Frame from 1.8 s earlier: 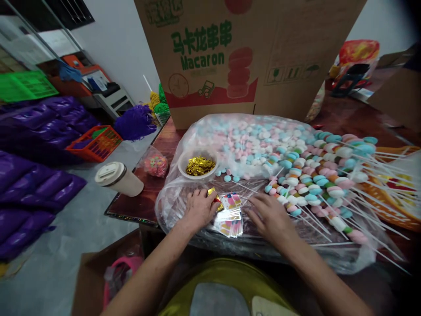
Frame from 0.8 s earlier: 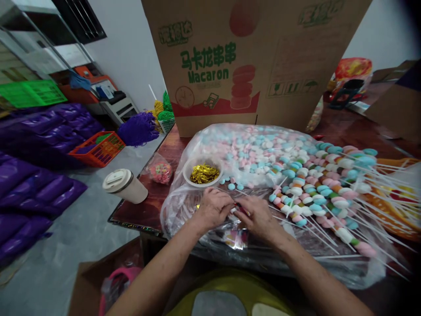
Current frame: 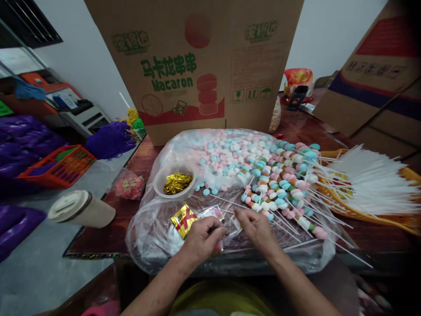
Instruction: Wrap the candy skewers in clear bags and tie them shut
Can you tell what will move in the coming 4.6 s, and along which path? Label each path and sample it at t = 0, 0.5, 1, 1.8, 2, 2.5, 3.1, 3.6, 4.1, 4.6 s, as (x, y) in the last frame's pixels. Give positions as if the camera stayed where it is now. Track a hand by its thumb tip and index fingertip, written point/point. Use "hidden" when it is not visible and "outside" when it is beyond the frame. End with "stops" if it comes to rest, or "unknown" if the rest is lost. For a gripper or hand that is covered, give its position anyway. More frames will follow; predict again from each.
clear printed candy bag: (229, 227) (203, 222) (215, 241) (235, 240) (234, 246) (240, 254) (258, 262) (254, 281) (244, 306) (250, 272)
white, orange and blue candy skewer: hidden (297, 183) (270, 224) (269, 236) (265, 245) (265, 254) (272, 260) (254, 267) (242, 280) (241, 261)
left hand: (222, 227)/(219, 233) (199, 223)/(203, 224) (204, 226)/(201, 235) (207, 227)/(205, 238) (214, 230)/(206, 239) (220, 229)/(210, 235) (230, 233)/(222, 239) (269, 305)/(257, 277) outside/(271, 287) (233, 286)/(231, 265)
right hand: (241, 207)/(248, 225) (295, 210)/(289, 203) (320, 242)/(296, 229) (315, 256)/(294, 245) (318, 260)/(290, 248) (306, 264)/(290, 263) (308, 265)/(291, 263) unknown

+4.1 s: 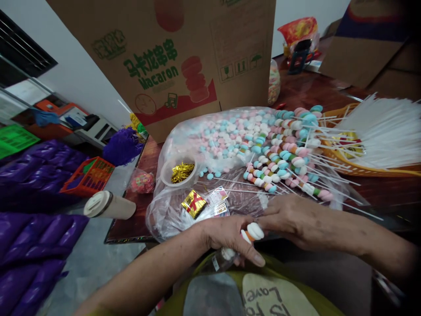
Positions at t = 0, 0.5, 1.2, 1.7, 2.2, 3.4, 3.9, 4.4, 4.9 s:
clear printed candy bag: (229, 252) (236, 229) (227, 213) (231, 213) (229, 219) (224, 236) (212, 236) (192, 234) (174, 232)
white, orange and blue candy skewer: (242, 241) (241, 228) (229, 213) (232, 213) (227, 220) (224, 236) (212, 236) (192, 234) (174, 232)
left hand: (271, 278)/(270, 245) (236, 248)/(235, 233) (234, 216)/(219, 211) (244, 229)/(234, 211) (244, 214)/(247, 215) (226, 216)/(230, 223) (227, 221)/(225, 225) (219, 239)/(219, 239) (177, 211)/(180, 213)
right hand: (271, 231)/(265, 240) (270, 222)/(268, 229) unknown

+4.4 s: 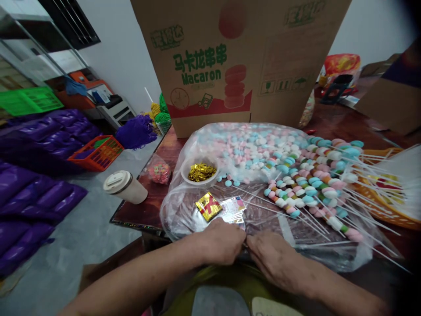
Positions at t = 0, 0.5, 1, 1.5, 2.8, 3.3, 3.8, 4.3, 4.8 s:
clear printed candy bag: (211, 237) (192, 230) (211, 230) (219, 232) (227, 197) hidden hidden hidden hidden
white, orange and blue candy skewer: (211, 237) (192, 230) (211, 230) (219, 233) (227, 196) hidden hidden hidden hidden
gold twist tie: hidden hidden (214, 203) (219, 209) (229, 216) hidden hidden hidden hidden
clear printed candy bag: hidden hidden hidden hidden (240, 205) (241, 209) (241, 207) (245, 201) (259, 214)
left hand: (238, 250)/(237, 250) (198, 210)/(200, 212) (220, 210)/(220, 213) (222, 211)/(222, 221) (231, 214)/(236, 226) (253, 216)/(247, 214) (244, 199)/(246, 199) (243, 195)/(245, 196) (256, 224)/(251, 223)
right hand: (253, 252)/(252, 260) (217, 190)/(219, 192) (220, 211)/(217, 209) (228, 212)/(229, 203) (225, 222)/(232, 238) unknown

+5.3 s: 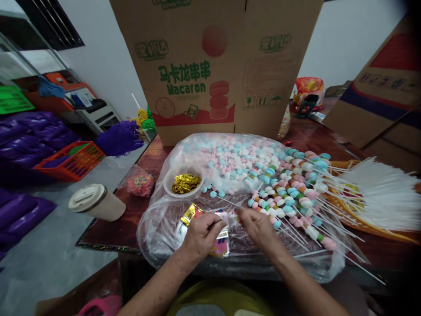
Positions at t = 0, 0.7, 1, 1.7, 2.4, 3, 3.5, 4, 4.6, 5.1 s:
clear printed candy bag: (228, 218) (220, 221) (230, 226) (232, 222) (239, 228) (242, 247) (227, 286) (231, 262) (223, 265) (218, 266)
mostly blue candy skewer: hidden (259, 211) (234, 205) (274, 223) (262, 232) (250, 247) (247, 267) (254, 253) (244, 259) (232, 263)
left hand: (223, 223)/(222, 228) (211, 228)/(216, 225) (227, 233)/(225, 230) (218, 230)/(219, 230) (231, 228)/(225, 231) (265, 285)/(257, 266) (283, 308)/(280, 267) (242, 295)/(235, 275) (258, 301)/(244, 273) (237, 293)/(238, 271)
right hand: (246, 203)/(252, 220) (283, 233)/(280, 228) (245, 232)/(248, 242) (309, 238)/(294, 228) (312, 238)/(287, 232) (296, 243)/(271, 235) (282, 250)/(272, 251) (298, 241)/(290, 246) (290, 264)/(284, 268) (282, 254)/(274, 261)

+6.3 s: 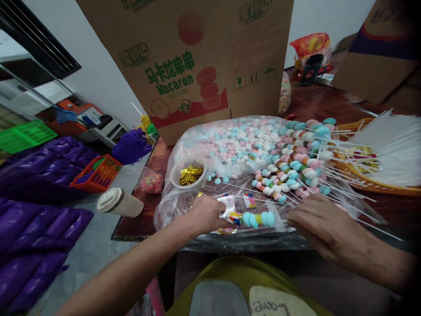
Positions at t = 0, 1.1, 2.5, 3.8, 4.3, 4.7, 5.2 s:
clear printed candy bag: (229, 217) (237, 216) (247, 217) (249, 223) (257, 213) (259, 215) (262, 221)
mostly blue candy skewer: (249, 219) (241, 216) (250, 218) (250, 223) (256, 213) (259, 215) (262, 221)
left hand: (234, 227)/(221, 217) (251, 232)/(240, 222) (261, 228)/(253, 215) (261, 241)/(254, 212) (265, 230)/(257, 210) (270, 225)/(265, 207) (269, 233)/(266, 218)

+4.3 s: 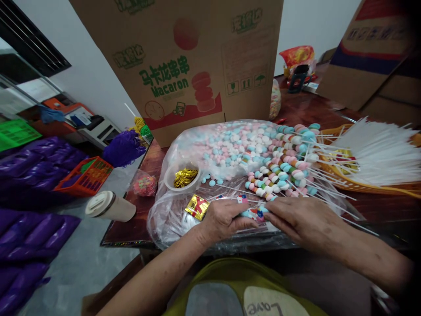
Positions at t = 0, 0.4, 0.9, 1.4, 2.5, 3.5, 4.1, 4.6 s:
clear printed candy bag: (250, 213) (252, 215) (254, 220) (257, 221) (243, 222) (243, 235) (240, 216) (250, 232)
mostly blue candy skewer: (249, 213) (252, 215) (254, 220) (257, 221) (245, 222) (247, 235) (245, 217) (255, 234)
left hand: (258, 229)/(250, 210) (262, 224)/(257, 208) (262, 232)/(259, 218) (268, 238)/(268, 214) (253, 241)/(252, 228) (260, 265)/(249, 250) (255, 234)/(244, 213) (267, 258)/(255, 221)
right hand: (268, 214)/(272, 218) (268, 214)/(262, 205) (276, 225)/(274, 228) (269, 217)/(273, 221) (296, 217)/(294, 225) (308, 230)/(297, 239) (306, 226)/(297, 236) (305, 238)/(295, 238)

